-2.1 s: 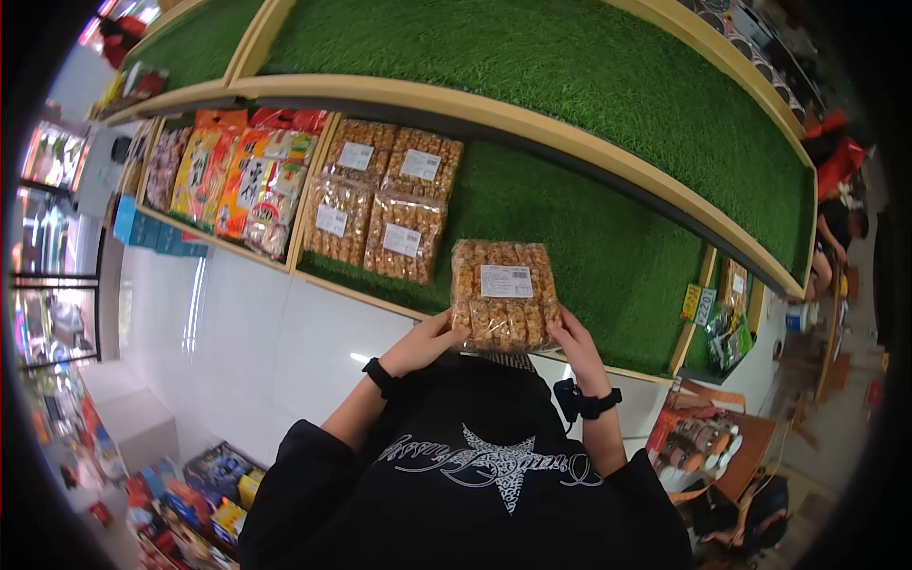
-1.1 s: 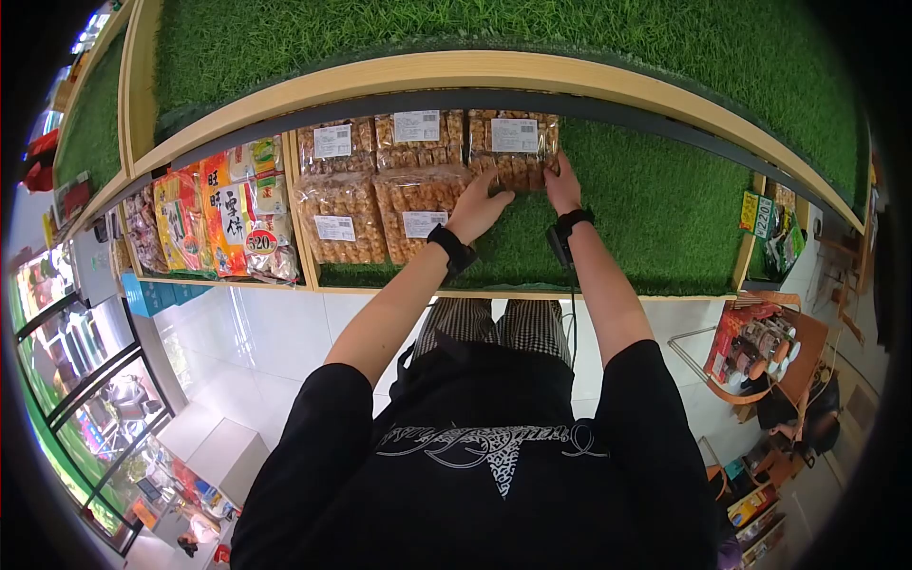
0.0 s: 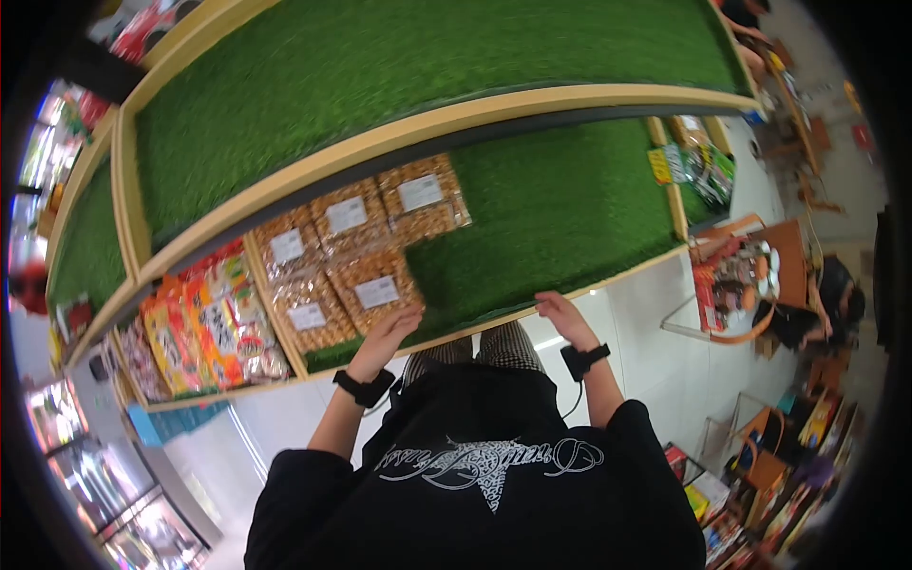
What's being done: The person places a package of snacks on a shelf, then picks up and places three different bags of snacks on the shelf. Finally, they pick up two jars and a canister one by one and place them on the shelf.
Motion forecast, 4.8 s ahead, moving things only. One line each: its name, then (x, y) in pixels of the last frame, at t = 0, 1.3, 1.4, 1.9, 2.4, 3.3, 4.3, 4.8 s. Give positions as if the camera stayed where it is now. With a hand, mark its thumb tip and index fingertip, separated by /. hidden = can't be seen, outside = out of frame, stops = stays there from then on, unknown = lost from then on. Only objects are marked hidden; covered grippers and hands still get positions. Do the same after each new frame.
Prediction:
clear pack of golden pastry with white label: (690, 131) (690, 131) (690, 131) (690, 131) (690, 131) (682, 123) (745, 205) (724, 363)
left hand: (413, 322)/(418, 309) (720, 352)/(716, 334) (723, 344)/(718, 327) (772, 268)/(768, 255) (751, 210)/(744, 203) (683, 135)/(668, 142) (743, 244)/(728, 239) (726, 402)/(696, 405)
right hand: (539, 306)/(536, 296) (735, 386)/(735, 381) (739, 378)/(736, 373) (792, 324)/(781, 313) (796, 239)/(774, 230) (699, 138)/(697, 138) (766, 215)/(749, 200) (748, 340)/(727, 310)

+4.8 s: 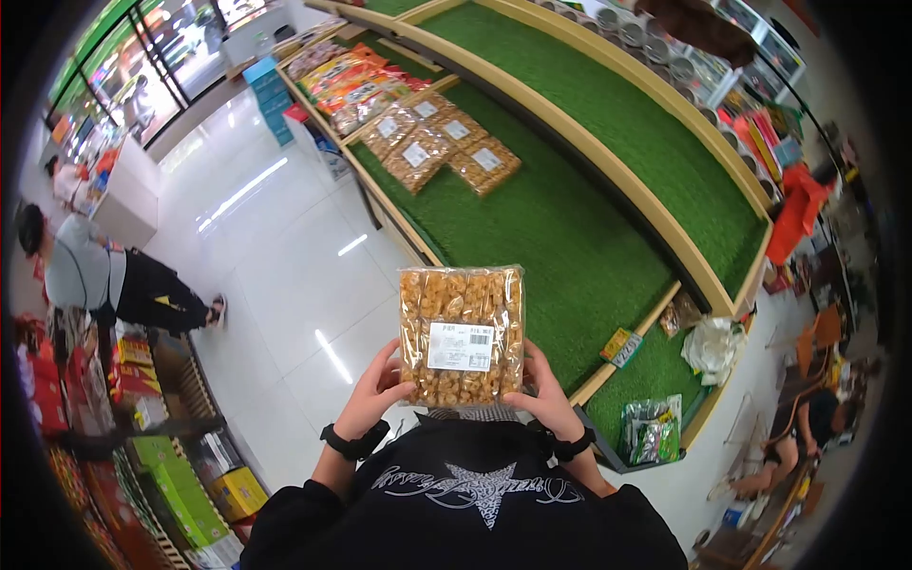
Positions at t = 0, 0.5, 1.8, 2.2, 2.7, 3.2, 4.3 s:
clear pack of golden pastry with white label: (462, 338) (401, 257) (424, 149) (450, 163) (456, 188) stops
left hand: (414, 386)/(401, 341) (359, 301)/(342, 261) (389, 132)/(405, 129) (421, 154)/(435, 147) (440, 171)/(439, 171) (441, 186)/(445, 176) (473, 267)/(486, 274)
right hand: (504, 396)/(521, 341) (440, 292)/(446, 257) (410, 177)/(442, 178) (454, 180)/(476, 186) (458, 204)/(480, 213) (450, 203)/(474, 213) (440, 398)/(451, 400)

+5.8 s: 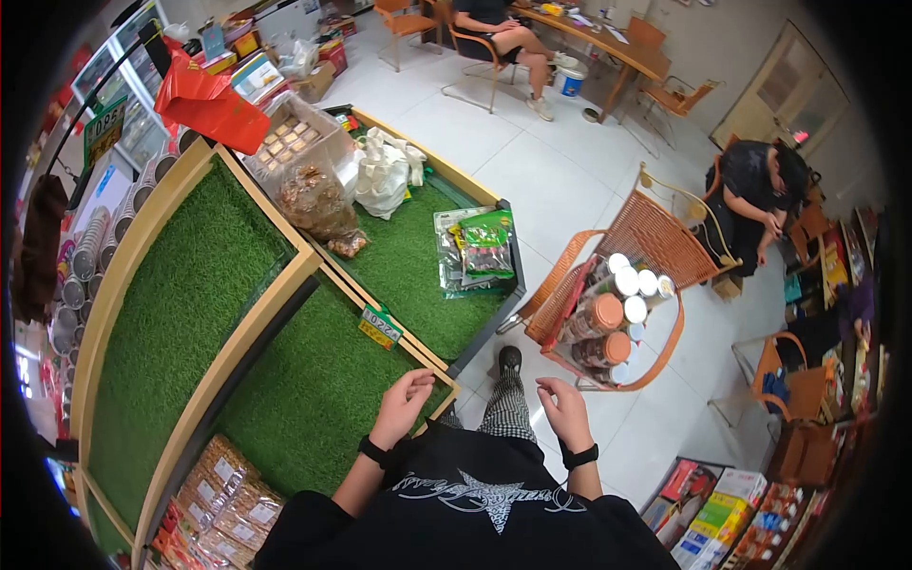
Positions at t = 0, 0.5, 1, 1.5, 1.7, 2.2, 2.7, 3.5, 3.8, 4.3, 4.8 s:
green snack bag: (486, 244) (486, 244) (487, 246) (478, 269) (460, 296) (427, 485) (376, 534) (292, 513) (280, 505) (265, 492) (281, 456)
left hand: (428, 388)/(430, 373) (464, 245)/(464, 242) (474, 252)/(467, 259) (475, 282)/(475, 277) (462, 321)/(462, 311) (444, 528)/(433, 516) outside/(376, 562) (294, 541)/(285, 536) (270, 529)/(258, 516) (255, 519)/(245, 499) (267, 471)/(267, 466)
right hand: (543, 391)/(542, 383) (518, 256)/(513, 252) (502, 246)/(506, 254) (498, 268)/(498, 273) (487, 289)/(489, 292) (444, 482)/(429, 477) (393, 534)/(388, 530) (300, 504)/(298, 505) (289, 499)/(291, 499) (273, 489)/(272, 487) (290, 456)/(293, 452)

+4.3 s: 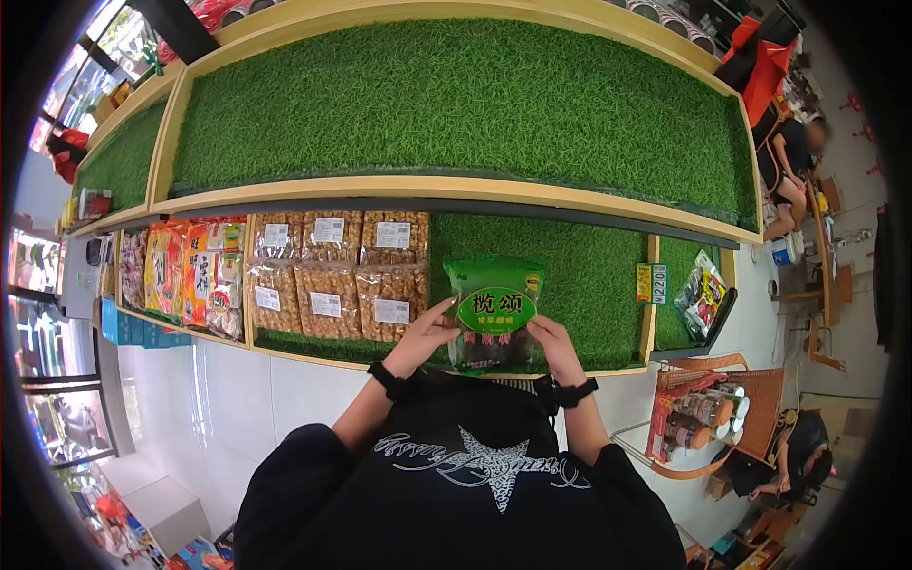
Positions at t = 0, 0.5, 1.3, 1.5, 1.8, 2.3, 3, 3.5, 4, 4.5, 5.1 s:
green snack bag: (494, 315) (476, 282) stops
left hand: (455, 331)/(451, 298) (457, 284)/(443, 276) (416, 293)/(425, 284) (405, 308)/(415, 300) (445, 329)/(452, 319) (539, 364)/(543, 348) (696, 454)/(713, 443) (717, 419)/(731, 406) (724, 366)/(729, 356) (724, 323)/(720, 317) (690, 308)/(683, 308)
right hand: (528, 325)/(519, 319) (495, 294)/(493, 291) (537, 320)/(537, 312) (554, 343)/(556, 335) (545, 368)/(547, 357) (613, 416)/(616, 406) (675, 485)/(679, 479) (694, 462)/(696, 457) (714, 409)/(715, 404) (722, 332)/(718, 330) (716, 317)/(707, 320)

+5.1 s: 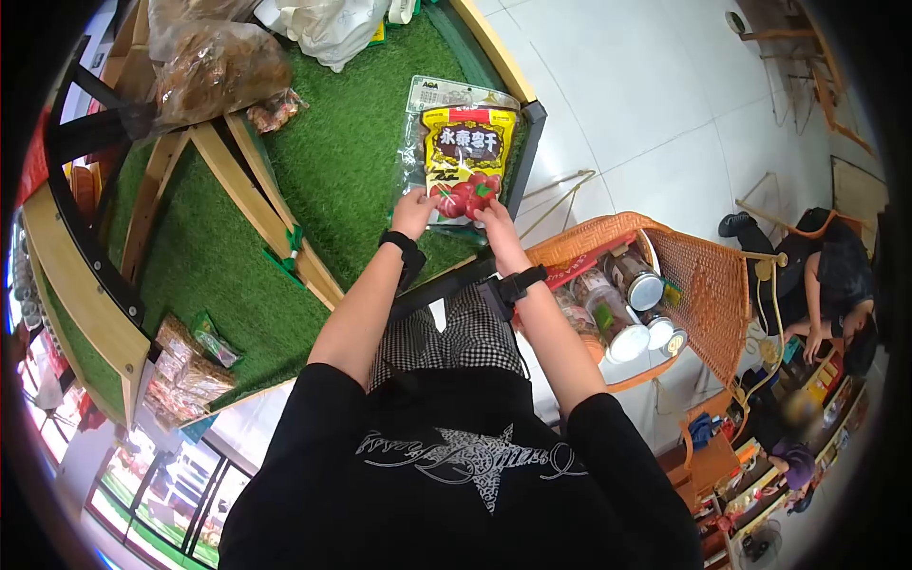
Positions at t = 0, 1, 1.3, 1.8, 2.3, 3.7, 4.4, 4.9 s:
yellow bag of dried plums: (465, 164) (290, 341) (239, 364) (229, 371) (234, 314) stops
clear snack bag with green trim: (423, 150) (423, 150) (423, 150) (423, 150) (423, 150) (423, 150) (447, 155) (451, 155)
left hand: (437, 198)/(434, 198) (269, 367)/(269, 365) (233, 392)/(233, 391) (223, 381)/(231, 375) (248, 334)/(239, 326) (336, 343)/(340, 326) (391, 216)/(385, 210) (394, 214)/(387, 210)
right hand: (476, 207)/(489, 197) (327, 324)/(326, 311) (262, 352)/(262, 333) (235, 355)/(233, 348) (242, 316)/(245, 298) (359, 285)/(358, 278) (455, 235)/(455, 229) (460, 237)/(454, 234)

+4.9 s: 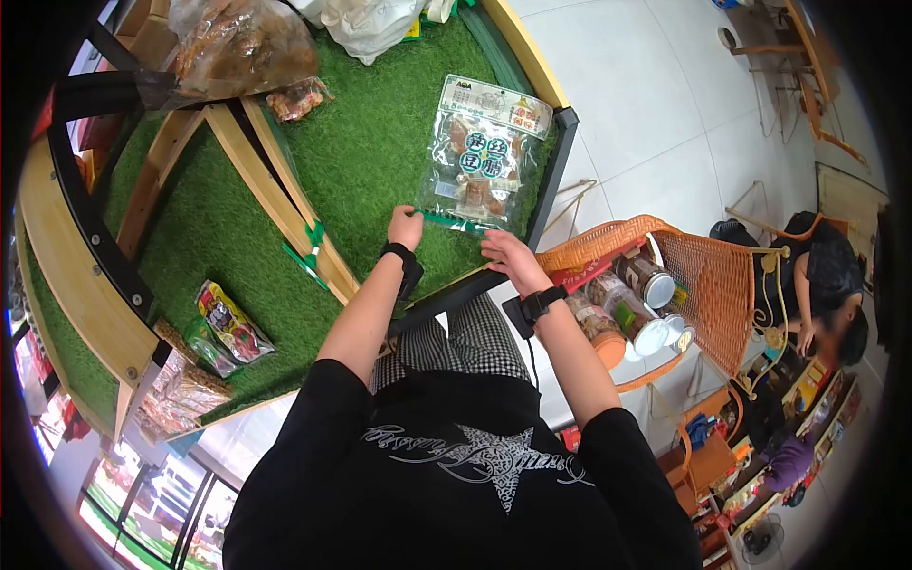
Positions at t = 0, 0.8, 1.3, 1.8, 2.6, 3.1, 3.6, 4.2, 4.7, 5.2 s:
clear snack bag with green trim: (483, 155) (473, 160) (410, 210) (253, 329) (275, 292) (266, 277) stops
left hand: (418, 214)/(409, 210) (419, 209)/(422, 218) (392, 289)/(383, 299) (244, 397)/(246, 401) (277, 344)/(280, 336) (240, 450)/(242, 443) (426, 519)/(434, 516) (513, 542)/(524, 542) (582, 444)/(602, 428) (602, 377)/(634, 354)
right hand: (495, 236)/(485, 233) (495, 236)/(482, 248) (474, 263)/(467, 258) (307, 340)/(302, 301) (322, 328)/(335, 307) (422, 407)/(421, 391) (521, 477)/(522, 464) (558, 490)/(561, 482) (587, 447)/(596, 434) (618, 397)/(631, 383)

